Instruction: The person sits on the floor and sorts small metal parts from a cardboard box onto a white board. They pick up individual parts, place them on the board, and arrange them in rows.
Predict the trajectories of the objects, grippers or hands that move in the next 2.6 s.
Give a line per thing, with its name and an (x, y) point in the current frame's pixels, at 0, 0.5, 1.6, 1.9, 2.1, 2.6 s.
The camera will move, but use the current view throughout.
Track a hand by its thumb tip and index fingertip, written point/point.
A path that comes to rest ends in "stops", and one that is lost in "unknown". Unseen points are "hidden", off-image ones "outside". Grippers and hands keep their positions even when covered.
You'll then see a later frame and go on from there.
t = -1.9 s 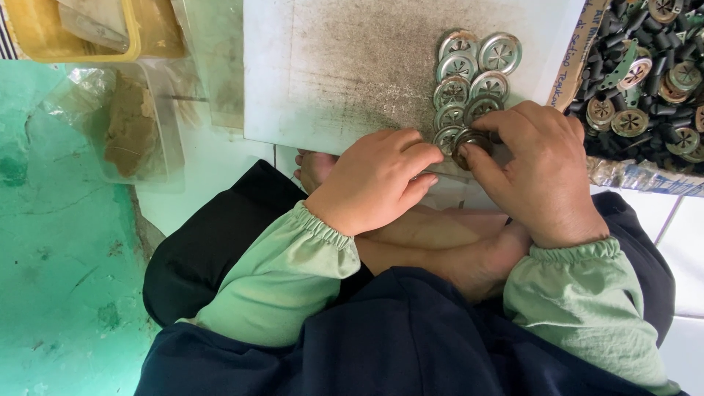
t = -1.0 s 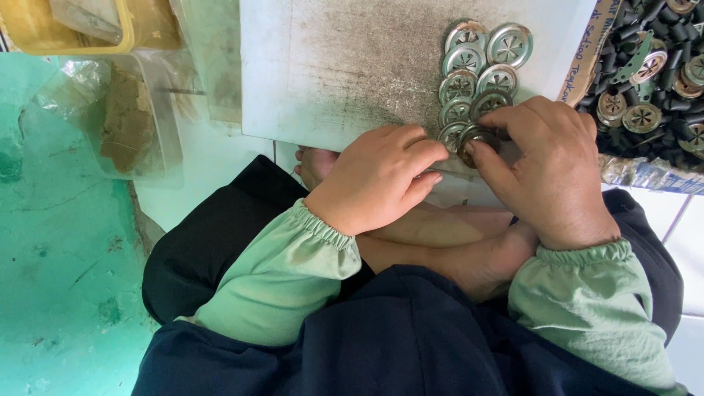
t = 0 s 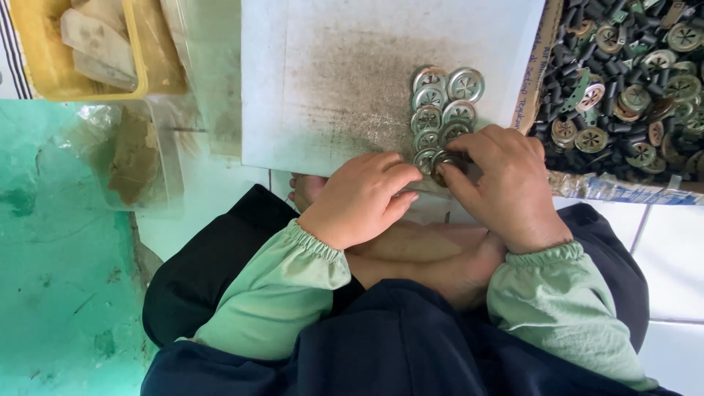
silver slotted metal disc: (428, 162) (428, 162) (428, 162) (433, 156) (437, 149) (436, 150)
left hand: (412, 194)/(416, 177) (410, 194)/(414, 180) (401, 187)/(415, 173) (402, 183)/(414, 177) (397, 184)/(417, 172) (394, 184)/(423, 161)
right hand: (442, 167)/(454, 149) (445, 173)/(454, 151) (455, 164)/(448, 167) (460, 152)/(448, 152) (465, 152)/(451, 151) (445, 187)/(434, 196)

